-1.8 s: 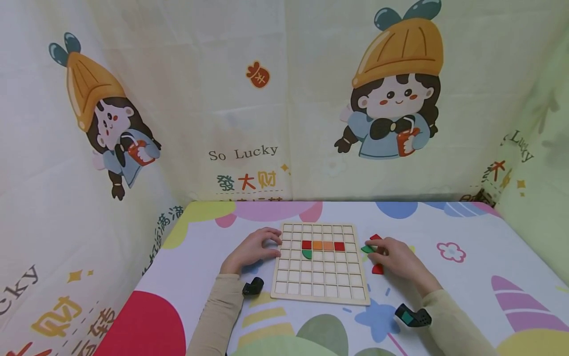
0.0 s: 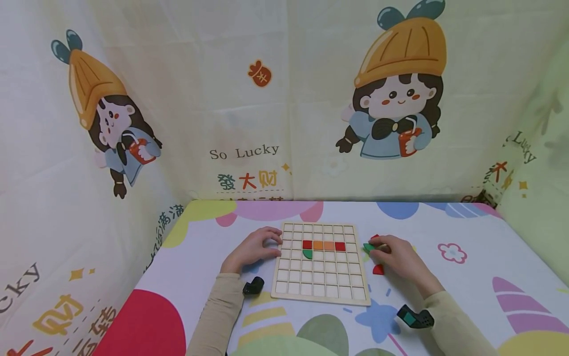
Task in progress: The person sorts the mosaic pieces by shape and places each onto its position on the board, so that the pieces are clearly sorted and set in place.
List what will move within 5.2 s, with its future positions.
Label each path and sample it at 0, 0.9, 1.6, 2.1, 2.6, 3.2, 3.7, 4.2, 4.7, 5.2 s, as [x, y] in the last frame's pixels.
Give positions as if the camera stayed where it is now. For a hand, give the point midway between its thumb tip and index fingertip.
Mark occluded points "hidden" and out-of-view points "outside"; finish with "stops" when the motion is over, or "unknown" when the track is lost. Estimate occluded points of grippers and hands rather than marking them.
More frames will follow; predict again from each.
green quarter-circle mosaic piece: [369, 247] [357, 247] [346, 241] [340, 240] [334, 242] [328, 245] [323, 246] [323, 245] [322, 248] [319, 252]
right hand: [371, 251] [359, 249] [348, 243] [342, 242] [336, 244] [328, 248] [323, 249] [324, 248] [321, 251] [318, 254]

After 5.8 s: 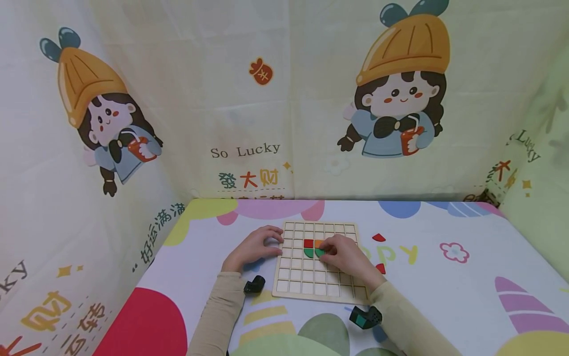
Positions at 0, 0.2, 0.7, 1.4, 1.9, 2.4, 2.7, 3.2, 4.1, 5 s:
right hand: [319, 257] [319, 257] [321, 256] [321, 257] [323, 254] [354, 251] [372, 252] [385, 258] [379, 270] [377, 265]

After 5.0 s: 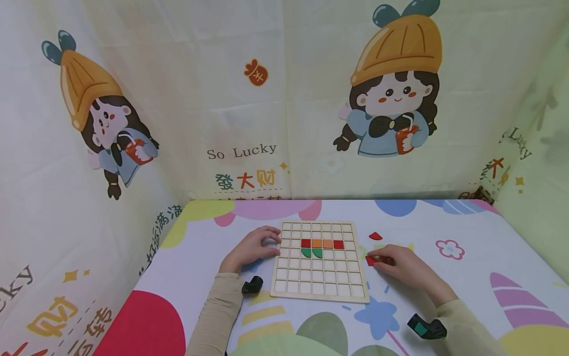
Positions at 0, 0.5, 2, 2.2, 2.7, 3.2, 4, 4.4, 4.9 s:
red quarter-circle mosaic piece: [371, 261] [373, 260] [377, 257] stops

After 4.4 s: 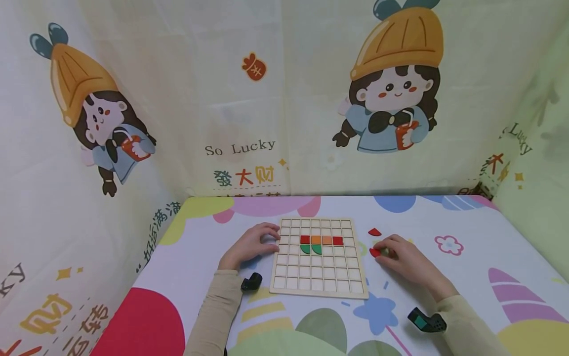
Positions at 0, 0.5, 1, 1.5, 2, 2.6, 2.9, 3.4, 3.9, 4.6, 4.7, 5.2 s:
red quarter-circle mosaic piece: [375, 252] [375, 252] [374, 249] [371, 246] [361, 245] [344, 240] [338, 240] [333, 243] [331, 246] [328, 250] stops
right hand: [376, 258] [377, 257] [377, 253] [374, 250] [362, 248] [345, 242] [339, 243] [333, 245] [331, 249] [329, 254] stops

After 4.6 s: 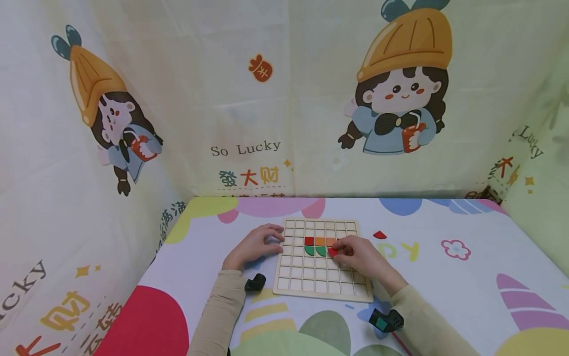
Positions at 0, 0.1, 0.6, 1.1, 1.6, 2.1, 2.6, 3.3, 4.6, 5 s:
right hand: [333, 256] [333, 256] [332, 255] [334, 254] [334, 254] [334, 254] [335, 254] [384, 239] [381, 242] [383, 245]

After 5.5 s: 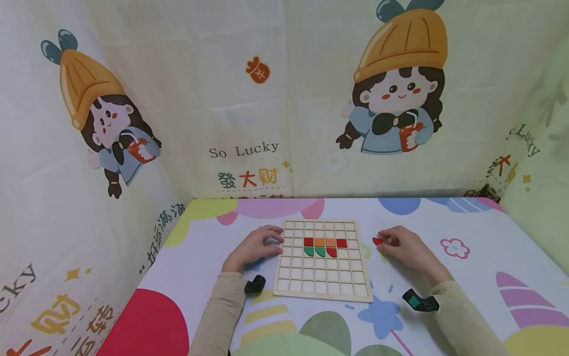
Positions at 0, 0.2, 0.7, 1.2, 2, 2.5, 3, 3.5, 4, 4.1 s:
red quarter-circle mosaic piece: [377, 241] [377, 241] [377, 241] [377, 242] [362, 239] [356, 241] [352, 243] [346, 247] [343, 253] [343, 253]
right hand: [380, 244] [380, 245] [379, 245] [379, 245] [364, 243] [358, 244] [353, 246] [347, 250] [344, 256] [344, 256]

